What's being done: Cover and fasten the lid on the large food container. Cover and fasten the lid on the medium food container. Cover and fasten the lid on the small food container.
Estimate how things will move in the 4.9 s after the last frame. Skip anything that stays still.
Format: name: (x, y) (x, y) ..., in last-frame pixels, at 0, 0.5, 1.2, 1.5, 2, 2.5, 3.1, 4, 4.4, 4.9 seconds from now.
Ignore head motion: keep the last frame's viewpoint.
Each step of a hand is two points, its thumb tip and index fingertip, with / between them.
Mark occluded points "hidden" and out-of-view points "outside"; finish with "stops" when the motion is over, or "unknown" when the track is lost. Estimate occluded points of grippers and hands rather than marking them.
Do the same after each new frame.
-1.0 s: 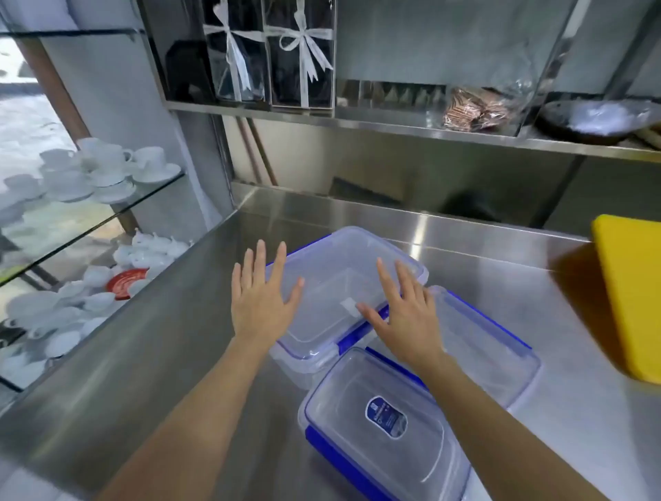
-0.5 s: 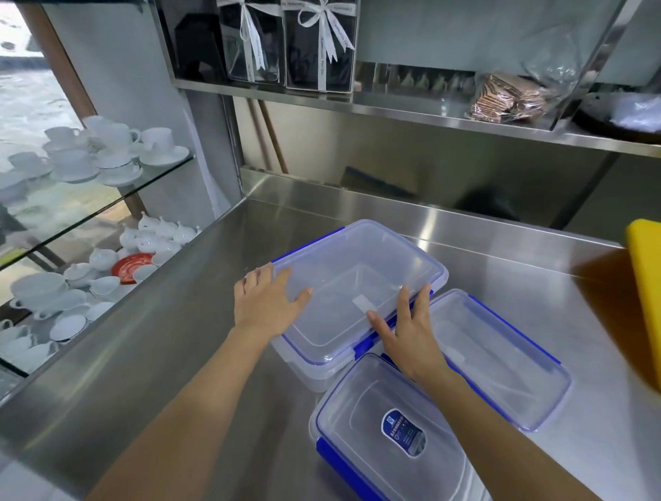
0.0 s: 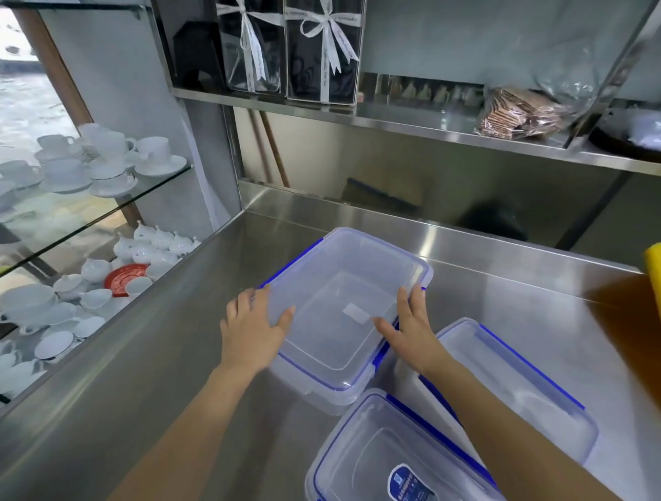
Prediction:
large clear food container with blue clips: (339, 310) (330, 290) (335, 257) (335, 257) (325, 258) stops
narrow clear food container with blue clips: (506, 395) (506, 395) (506, 395) (506, 395) (489, 394) (474, 363) (471, 332) (462, 280) stops
left hand: (289, 304)/(268, 285) (306, 350)/(295, 287) (318, 298)/(302, 261) (317, 297)/(300, 264) (473, 403)/(442, 413) (494, 412)/(458, 337) (474, 377)/(476, 345) (449, 312)/(449, 284) (420, 369)/(406, 341) (388, 464)/(377, 408)
right hand: (373, 315)/(403, 280) (330, 328)/(340, 291) (339, 305)/(341, 286) (357, 322)/(350, 279) (488, 388)/(492, 341) (478, 357)/(515, 341) (499, 382)/(485, 342) (471, 318)/(480, 292) (451, 386)/(454, 363) (423, 463)/(420, 438)

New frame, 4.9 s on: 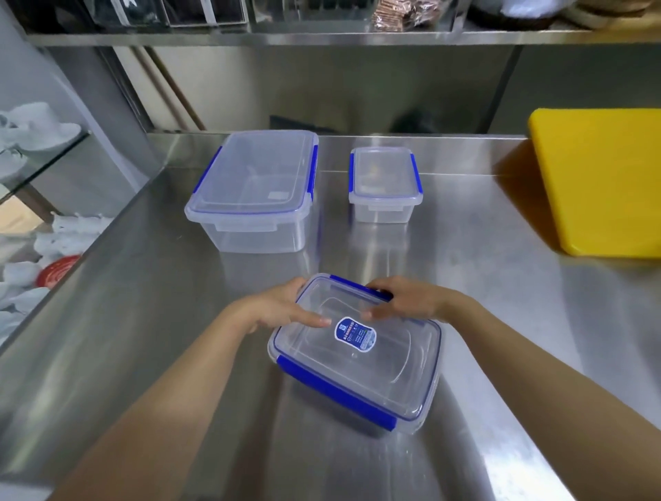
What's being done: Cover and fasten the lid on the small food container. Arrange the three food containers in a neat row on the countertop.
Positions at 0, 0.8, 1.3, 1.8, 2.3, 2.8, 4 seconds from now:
clear food container with blue label: (356, 349) (429, 298) (476, 258) (465, 189) (487, 176) (514, 172) (509, 159)
left hand: (332, 322)/(321, 291) (429, 364)/(393, 263) (469, 288)/(454, 247) (464, 213)/(441, 188) (479, 192)/(459, 186) (504, 191)/(484, 182) (320, 159)/(300, 147)
right hand: (359, 312)/(358, 301) (435, 290)/(444, 260) (481, 306)/(477, 244) (469, 221)/(468, 187) (488, 197)/(485, 177) (508, 196)/(509, 181) (345, 177)/(352, 167)

